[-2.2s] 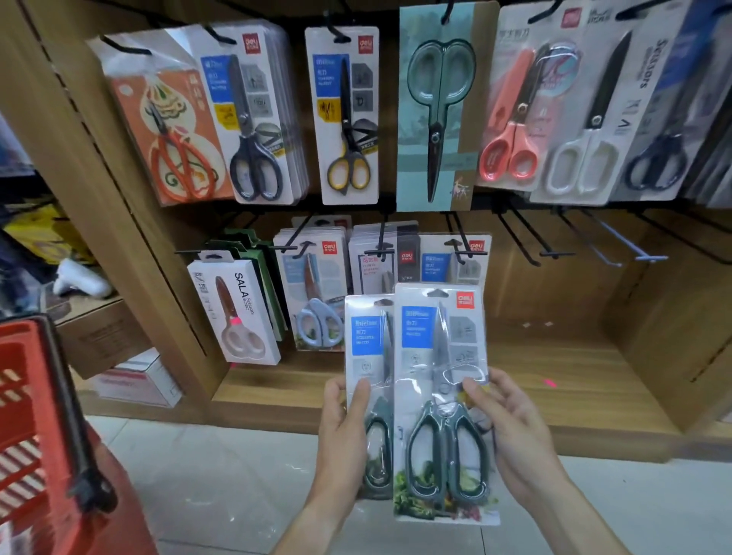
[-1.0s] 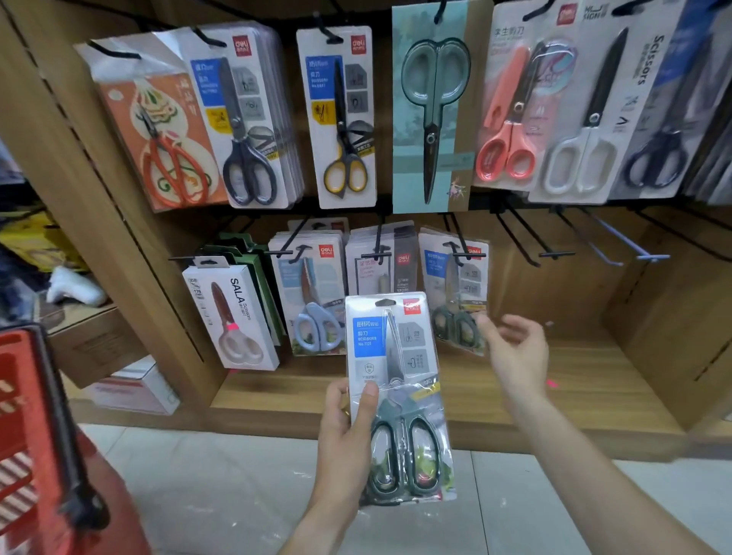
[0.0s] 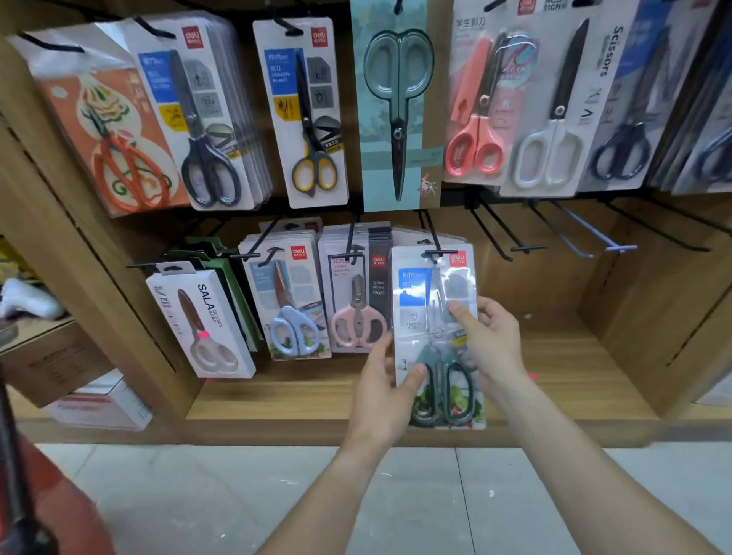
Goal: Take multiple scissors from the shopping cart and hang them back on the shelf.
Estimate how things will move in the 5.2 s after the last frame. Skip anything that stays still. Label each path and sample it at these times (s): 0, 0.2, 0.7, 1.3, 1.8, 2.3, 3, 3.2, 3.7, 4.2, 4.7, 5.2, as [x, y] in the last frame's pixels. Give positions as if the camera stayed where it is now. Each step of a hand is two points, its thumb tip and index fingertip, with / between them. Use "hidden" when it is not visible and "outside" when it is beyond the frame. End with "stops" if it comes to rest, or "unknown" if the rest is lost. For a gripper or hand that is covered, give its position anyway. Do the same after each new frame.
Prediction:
green kitchen scissors pack: [437, 336] [434, 303] [428, 279] stops
left hand: [422, 364]/[404, 329] [425, 344]/[406, 310] [308, 334]/[303, 288] outside outside outside outside outside outside outside outside outside
right hand: [454, 303]/[455, 301] [448, 284]/[452, 288] [332, 332]/[348, 317] outside outside outside outside outside outside outside outside outside

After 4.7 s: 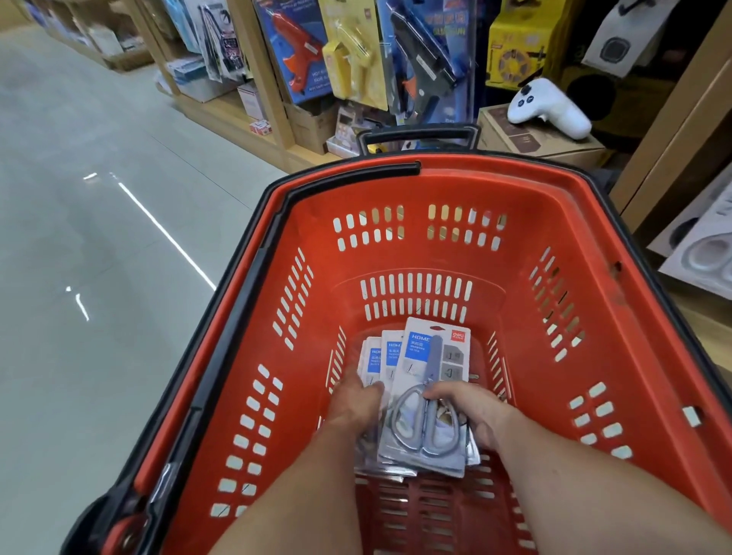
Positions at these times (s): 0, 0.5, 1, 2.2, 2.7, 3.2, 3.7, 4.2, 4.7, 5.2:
silver scissors pack: [429, 396] [432, 397] [430, 388] [505, 298] hidden hidden hidden hidden hidden hidden
left hand: [378, 385]/[366, 352] [403, 377]/[370, 373] [390, 387]/[394, 389] [412, 272]/[395, 279] outside unknown
right hand: [415, 402]/[419, 398] [411, 400]/[420, 399] [408, 378]/[423, 371] [452, 277]/[446, 289] outside unknown

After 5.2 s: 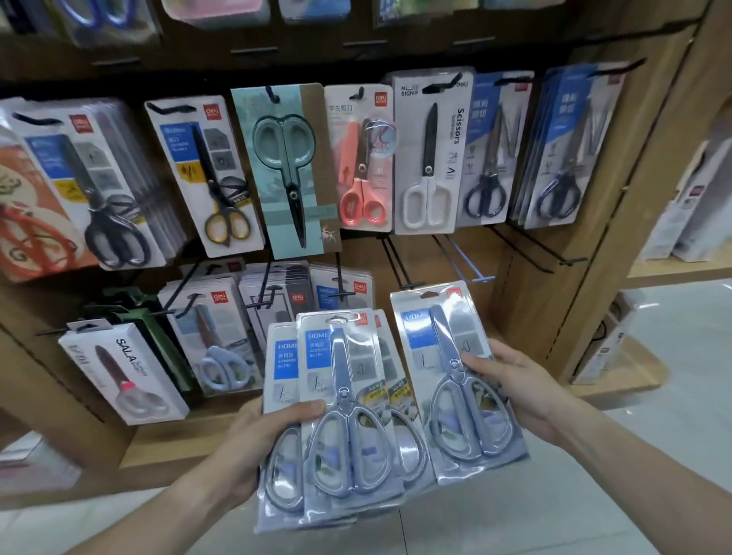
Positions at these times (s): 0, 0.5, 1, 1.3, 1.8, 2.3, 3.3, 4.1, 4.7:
silver scissors pack: [456, 378] [487, 368] [506, 354] [494, 324] [456, 304] [456, 304] [456, 304] [456, 304] hidden
silver scissors pack: [347, 406] [381, 410] [435, 388] [443, 381] [430, 383] [401, 402] [444, 393] [497, 353] [463, 316]
silver scissors pack: [405, 406] [426, 404] [469, 389] [473, 380] [471, 388] [465, 418] hidden [420, 404] [425, 383]
left hand: [325, 414]/[323, 392] [343, 414]/[343, 393] [387, 390]/[383, 368] [399, 385]/[391, 366] [396, 391]/[392, 370] [381, 395]/[379, 375] [375, 397]/[365, 383] [365, 401]/[357, 383] [372, 385]/[362, 366]
right hand: [461, 355]/[454, 340] [469, 353]/[465, 339] [485, 345]/[483, 338] [476, 320]/[475, 323] [456, 328]/[461, 340] [409, 373]/[421, 368] [454, 365]/[447, 354] [498, 333]/[501, 329] [468, 314]/[486, 315]

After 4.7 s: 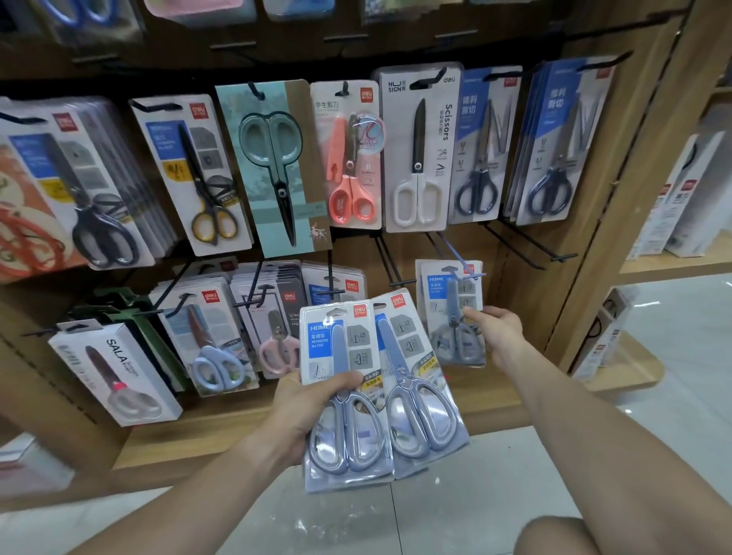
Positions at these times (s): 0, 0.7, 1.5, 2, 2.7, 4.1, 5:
silver scissors pack: [453, 314] [435, 303] [435, 303] hidden hidden hidden hidden
silver scissors pack: [414, 381] [435, 393] [465, 343] [452, 311] [426, 304] [426, 304] hidden
silver scissors pack: [344, 395] [364, 402] [357, 395] [352, 385] [361, 395] [461, 340] [424, 300]
silver scissors pack: hidden hidden [403, 407] [398, 376] [383, 405] [358, 388] [349, 409]
left hand: [362, 384]/[352, 365] [388, 386]/[377, 369] [379, 380]/[367, 361] [372, 378]/[360, 358] [384, 363]/[375, 358] [353, 356]/[361, 354] [375, 354]/[367, 353]
right hand: [461, 312]/[479, 313] [431, 350]/[426, 343] [472, 314]/[472, 316] [466, 303]/[493, 313] [381, 359]/[402, 355] [479, 319]/[478, 321] [392, 358]/[402, 351]

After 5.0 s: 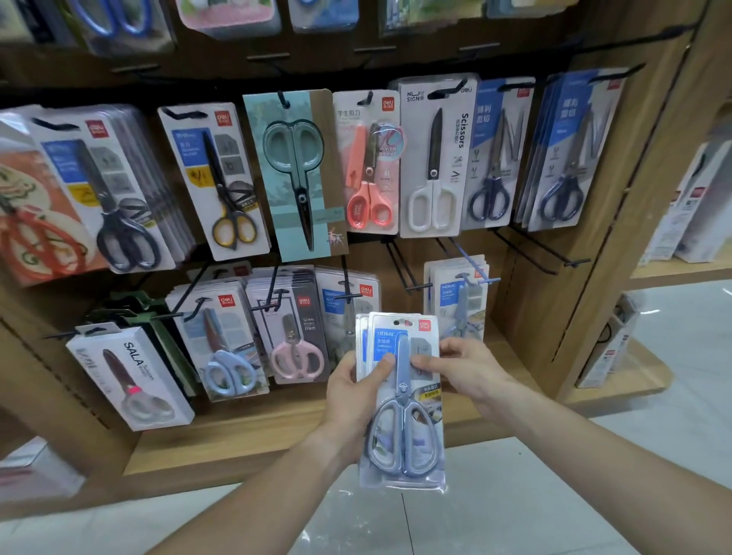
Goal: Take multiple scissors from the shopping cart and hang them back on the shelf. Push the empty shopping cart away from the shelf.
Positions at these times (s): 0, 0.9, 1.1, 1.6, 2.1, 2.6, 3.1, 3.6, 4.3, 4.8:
silver scissors pack: [404, 402] [477, 341] [466, 321] [467, 276] [467, 276] [467, 276] hidden hidden hidden hidden
silver scissors pack: hidden [386, 394] [388, 390] [399, 385] [477, 356] [481, 337] [470, 316] [459, 313] hidden hidden
left hand: [393, 358]/[384, 357] [370, 355]/[378, 350] [373, 351]/[380, 348] [384, 346]/[390, 344] [455, 349]/[435, 325] [459, 343]/[449, 321] [462, 325]/[459, 313] [358, 320]/[360, 314] outside outside
right hand: [409, 362]/[418, 355] [483, 309]/[487, 313] [472, 301]/[477, 305] [453, 327]/[461, 330] [490, 324]/[486, 325] [486, 307]/[489, 306] [478, 302]/[493, 305] [381, 320]/[396, 317] outside outside

